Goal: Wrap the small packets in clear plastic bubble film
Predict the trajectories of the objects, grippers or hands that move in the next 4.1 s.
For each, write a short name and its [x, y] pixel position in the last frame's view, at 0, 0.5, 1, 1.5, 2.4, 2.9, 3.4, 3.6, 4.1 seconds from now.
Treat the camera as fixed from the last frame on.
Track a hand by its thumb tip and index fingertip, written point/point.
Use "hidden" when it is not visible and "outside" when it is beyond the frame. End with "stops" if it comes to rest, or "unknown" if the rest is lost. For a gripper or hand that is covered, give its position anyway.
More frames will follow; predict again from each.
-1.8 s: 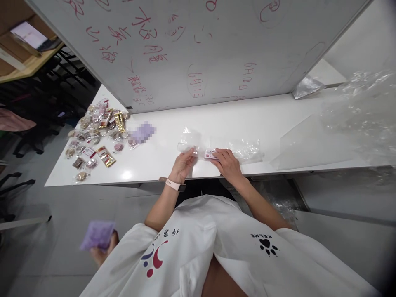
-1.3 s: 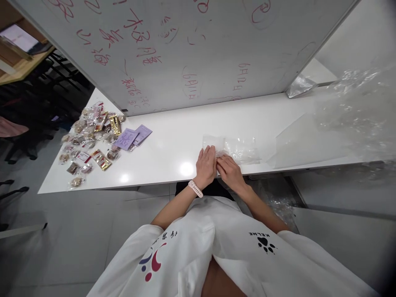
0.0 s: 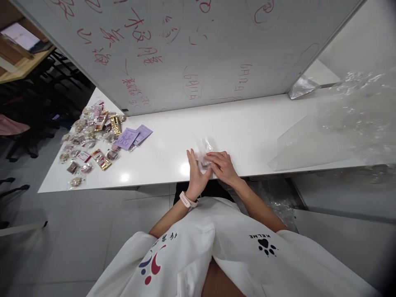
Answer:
red-and-white packet rolled in clear film: [206, 158] [205, 157] [211, 156] [210, 154] [214, 157] [333, 78] [309, 87] [301, 89] [301, 89]
small clear plastic film sheet: [301, 145] [301, 145] [301, 145] [301, 145] [301, 145] [301, 145] [301, 145] [301, 145] [224, 154]
left hand: [209, 166]/[198, 150] [195, 161]/[182, 152] [205, 169]/[217, 159] [207, 159]/[207, 154] [208, 154]/[208, 145] [209, 158]/[210, 149] [208, 154]/[211, 151] [208, 154]/[211, 152] [217, 168]/[211, 150]
right hand: [212, 162]/[204, 158] [209, 169]/[205, 157] [217, 169]/[209, 165] [217, 160]/[211, 152] [211, 161]/[215, 155] [329, 81]/[327, 84] unknown

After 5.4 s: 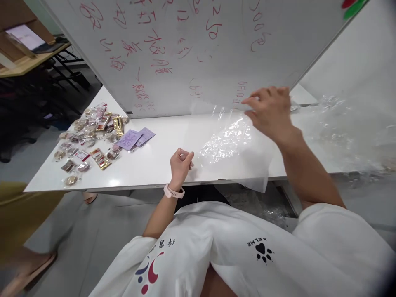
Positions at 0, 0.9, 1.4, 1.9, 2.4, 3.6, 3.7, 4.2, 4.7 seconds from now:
small clear plastic film sheet: [230, 145] [218, 154] stops
small red-and-white packet: hidden hidden hidden hidden hidden hidden [111, 116] [212, 150] [214, 162]
left hand: [193, 152]/[188, 158] [135, 144]/[126, 136] [79, 144]/[80, 142] [90, 152]/[77, 148] [96, 127]/[86, 120] [120, 122]/[107, 115] [118, 122]/[106, 113] [212, 155]/[214, 149] [217, 165]/[216, 158]
right hand: [244, 112]/[239, 108] [200, 150]/[195, 142] [201, 150]/[195, 142] [202, 150]/[196, 142] [201, 150]/[195, 141] [201, 150]/[195, 141] [201, 149]/[195, 141] [223, 137]/[219, 130] [243, 170]/[238, 159]

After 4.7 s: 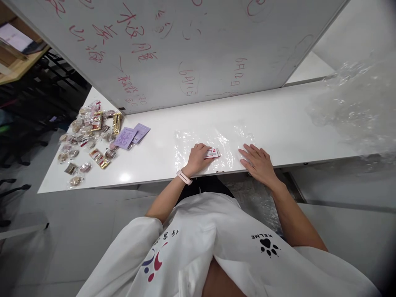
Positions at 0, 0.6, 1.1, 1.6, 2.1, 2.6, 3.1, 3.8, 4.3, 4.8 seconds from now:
small clear plastic film sheet: [215, 148] [215, 148] [215, 148] [214, 144] [215, 142] [214, 142] [215, 142] [215, 140] [220, 142] [221, 143]
small red-and-white packet: [212, 153] [214, 150] [211, 150] [211, 150] [212, 148] [212, 149] [210, 150] [210, 144] stops
left hand: [215, 157]/[214, 149] [219, 154]/[214, 146] [203, 176]/[203, 167] [192, 157]/[192, 155] [207, 147]/[206, 150] [207, 146]/[207, 148] [207, 147]/[207, 149] [211, 138]/[205, 143] stops
right hand: [242, 160]/[238, 149] [242, 159]/[239, 150] [236, 172]/[233, 164] [240, 149]/[239, 151] [232, 136]/[234, 137] [223, 140]/[221, 140] [213, 154]/[208, 148] [212, 138]/[215, 141] unknown

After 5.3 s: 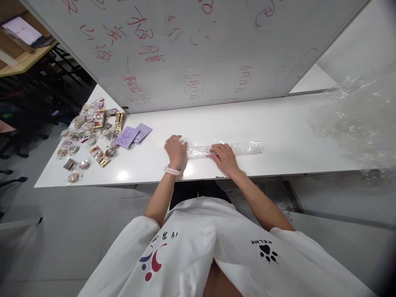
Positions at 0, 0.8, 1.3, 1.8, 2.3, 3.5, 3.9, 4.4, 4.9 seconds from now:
small clear plastic film sheet: [217, 149] [217, 150] [217, 150] [229, 147] [232, 147] [210, 148] [214, 146] [216, 144] [215, 150]
small red-and-white packet: [212, 151] [210, 150] [209, 150] [220, 151] hidden [209, 152] [215, 150] stops
left hand: [186, 143]/[185, 140] [194, 147]/[195, 147] [194, 144]/[193, 145] [220, 152]/[217, 141] [229, 163]/[226, 146] [203, 150]/[191, 145] [212, 151]/[212, 142] [218, 151]/[222, 145] [207, 160]/[216, 149]
right hand: [209, 154]/[209, 152] [212, 152]/[208, 149] [207, 155]/[204, 151] [222, 156]/[216, 154] [239, 154]/[240, 156] [214, 151]/[209, 153] [216, 154]/[210, 155] [221, 150]/[219, 144] [217, 162]/[216, 148]

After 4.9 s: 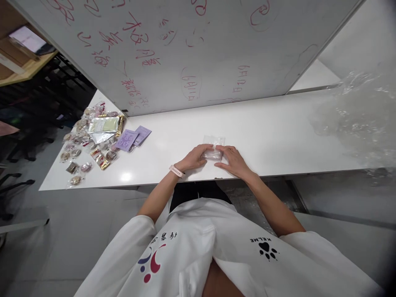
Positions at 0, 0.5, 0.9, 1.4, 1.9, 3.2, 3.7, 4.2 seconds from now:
small clear plastic film sheet: [213, 151] [213, 148] [213, 143] [249, 138] [263, 132] [296, 89] stops
small red-and-white packet: [213, 154] [213, 148] [213, 143] [249, 138] [263, 132] [296, 89] stops
large crumpled clear plastic film: [355, 117] [355, 117] [355, 117] [355, 117] [355, 117] [355, 117] [350, 128] [219, 129]
left hand: [206, 162]/[215, 151] [212, 148]/[207, 151] [212, 138]/[208, 140] [230, 153]/[230, 143] [218, 172]/[221, 160] [216, 170]/[219, 157] unknown
right hand: [216, 163]/[215, 149] [219, 146]/[219, 150] [213, 142]/[212, 136] [247, 144]/[250, 134] [271, 138]/[266, 128] unknown

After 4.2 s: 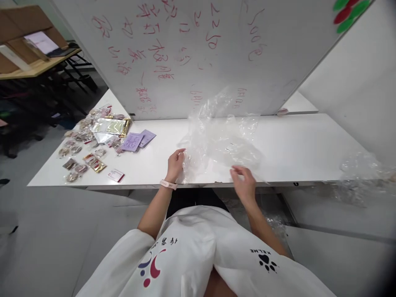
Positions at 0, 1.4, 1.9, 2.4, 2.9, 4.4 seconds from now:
large crumpled clear plastic film: [222, 136] [243, 154] [261, 152] [254, 154] stops
bunch of flat purple packets: [138, 140] [138, 140] [138, 140] [138, 140] [138, 140] [147, 132]
left hand: [186, 154]/[187, 150] [190, 166]/[186, 155] [178, 175]/[176, 162] [172, 153]/[171, 150] [163, 138]/[162, 135] [150, 136]/[146, 132]
right hand: [232, 172]/[231, 168] [266, 129]/[266, 125] unknown

